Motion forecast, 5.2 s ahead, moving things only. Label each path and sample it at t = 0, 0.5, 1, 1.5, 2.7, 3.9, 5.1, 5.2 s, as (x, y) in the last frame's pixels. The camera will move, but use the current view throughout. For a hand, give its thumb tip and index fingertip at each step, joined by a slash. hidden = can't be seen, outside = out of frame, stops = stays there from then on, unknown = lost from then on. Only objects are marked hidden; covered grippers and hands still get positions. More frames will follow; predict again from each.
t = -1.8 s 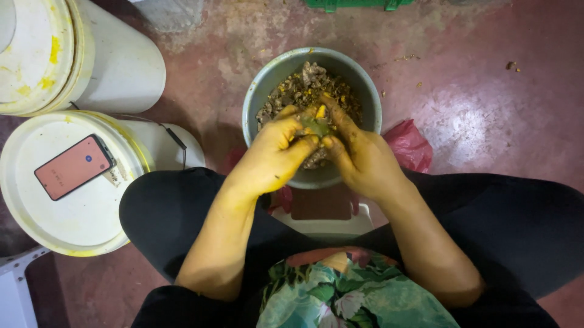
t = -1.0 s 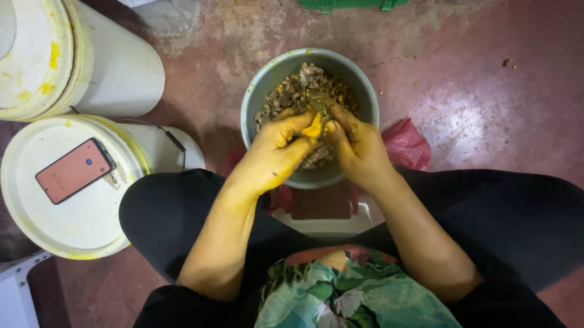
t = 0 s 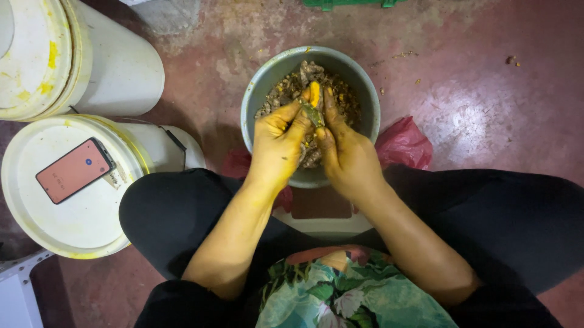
small knife with wooden handle: (314, 116) (334, 89) (323, 112) (322, 116) (332, 113) (324, 112) (339, 118) (338, 122)
slender yellow turmeric root: (314, 96) (331, 105) (324, 98) (327, 102) (320, 120) (310, 108) (321, 113) (320, 113)
left hand: (310, 106)/(315, 91) (329, 117)/(327, 102) (316, 111)/(317, 98) (320, 110)/(324, 99) (309, 114)/(320, 107) (305, 101)/(313, 93) (322, 109)/(325, 106) (324, 107)/(326, 105)
right hand: (322, 130)/(323, 93) (334, 110)/(328, 92) (332, 126)/(331, 87) (333, 126)/(332, 87) (341, 127)/(328, 92) (334, 125)/(332, 136) (320, 140)/(344, 123) (320, 137)/(342, 123)

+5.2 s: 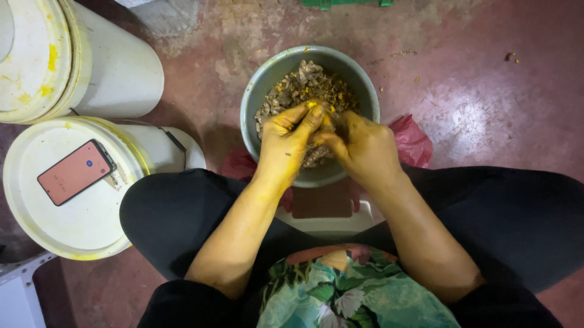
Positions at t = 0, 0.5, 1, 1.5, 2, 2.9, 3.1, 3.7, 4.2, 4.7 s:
small knife with wooden handle: (338, 120) (337, 124) (338, 122) (335, 123) (340, 116) (334, 126) (335, 131) (336, 131) (339, 118) (328, 137)
left hand: (322, 106)/(325, 104) (318, 105)/(323, 100) (318, 106)/(322, 99) (320, 103)/(323, 96) (317, 101)/(311, 99) (319, 107)/(318, 96) (321, 105)/(321, 96) (318, 103)/(315, 97) (320, 100)/(329, 95) (322, 111)/(333, 120)
right hand: (320, 136)/(342, 122) (311, 132)/(331, 126) (318, 131)/(333, 124) (317, 128)/(330, 125) (321, 133)/(333, 122) (318, 136)/(333, 143) (322, 135)/(335, 137) (321, 136)/(331, 141) (312, 139)/(322, 125) (313, 148)/(328, 148)

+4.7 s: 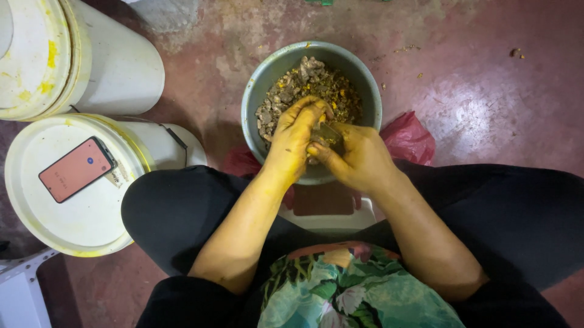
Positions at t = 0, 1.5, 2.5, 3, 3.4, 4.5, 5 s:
small knife with wooden handle: (328, 134) (321, 113) (303, 86) (306, 56) (314, 64) (312, 94) (316, 93)
knobby brown and orange turmeric root: hidden (265, 98) (292, 111) (301, 76) (303, 81) (308, 102) (304, 95)
left hand: (322, 108)/(333, 117) (262, 71)/(259, 76) (286, 107)/(291, 67) (290, 65)/(299, 46) (303, 64)/(315, 42) (301, 85)/(311, 80) (298, 79)/(311, 72)
right hand: (313, 145)/(328, 146) (311, 135)/(323, 120) (299, 142)/(320, 79) (299, 103)/(322, 50) (311, 110)/(335, 60) (312, 130)/(327, 79) (311, 122)/(343, 85)

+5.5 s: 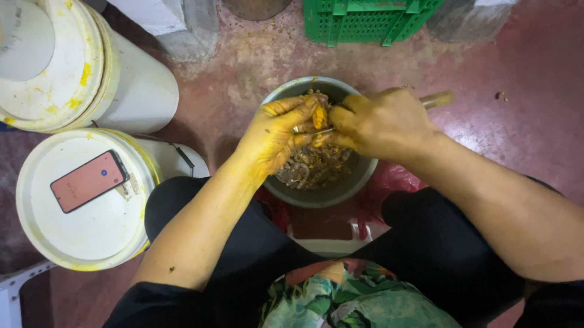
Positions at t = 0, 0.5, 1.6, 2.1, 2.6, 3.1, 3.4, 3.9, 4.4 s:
small knife with wooden handle: (324, 131) (321, 130) (321, 126) (324, 125) (329, 122) (324, 105) (323, 115) (325, 125) (330, 123)
knobby brown and orange turmeric root: (319, 116) (319, 112) (320, 108) (320, 108) (310, 98) (320, 110) stops
left hand: (318, 97)/(319, 104) (316, 95)/(317, 103) (316, 89)/(314, 100) (313, 90)/(314, 99) (301, 82)/(312, 77) (315, 104)/(326, 86) (315, 106)/(320, 101) (318, 99)/(323, 100) (316, 100)/(326, 88)
right hand: (324, 139)/(341, 119) (324, 137)/(339, 119) (328, 127)/(339, 113) (326, 127)/(342, 110) (327, 133)/(347, 114) (319, 131)/(345, 96) (319, 141)/(343, 106) (328, 132)/(346, 117) (324, 148)/(340, 110)

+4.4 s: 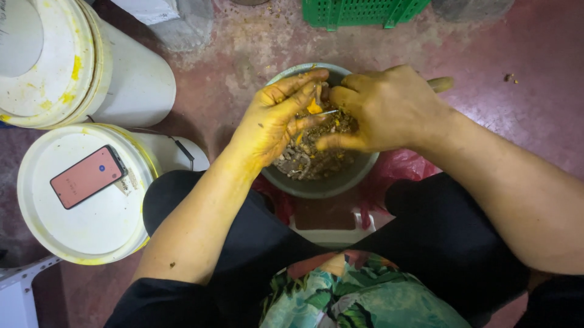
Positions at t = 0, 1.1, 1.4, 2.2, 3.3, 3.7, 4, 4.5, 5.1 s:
small knife with wooden handle: (328, 112) (328, 113) (331, 106) (320, 97) (322, 86) (320, 80) (323, 78) (322, 86) (323, 75)
knobby brown and orange turmeric root: (316, 103) (312, 98) (316, 103) (316, 85) stops
left hand: (312, 88)/(323, 75) (304, 86)/(322, 73) (313, 89)/(330, 75) (317, 101)/(324, 75) stops
right hand: (322, 138)/(338, 99) (317, 130)/(347, 97) (317, 131)/(346, 96) (333, 110)/(326, 50) (335, 101)/(324, 50) (332, 96)/(320, 54) (331, 93)/(320, 54) (330, 99)/(319, 53) (332, 90)/(318, 55)

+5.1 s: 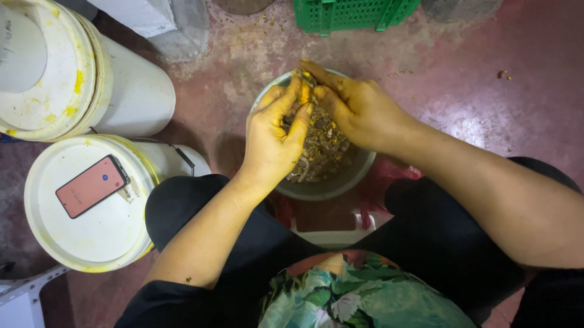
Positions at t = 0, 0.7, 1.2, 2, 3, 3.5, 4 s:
small knife with wooden handle: (310, 80) (310, 91) (314, 90) (306, 84) (315, 90) (355, 130) (352, 138)
knobby brown and orange turmeric root: (305, 90) (303, 97) (307, 95) (307, 101) (305, 99) (292, 147) outside
left hand: (308, 106)/(301, 76) (309, 108)/(306, 103) (312, 109)/(310, 101) (309, 116)/(311, 90) (313, 116)/(322, 98) (292, 158)/(290, 152) outside
right hand: (319, 94)/(305, 61) (320, 107)/(301, 63) (323, 105)/(306, 61) (319, 98)/(301, 73) (326, 100)/(304, 71) (347, 133)/(349, 125) (350, 151)/(364, 156)

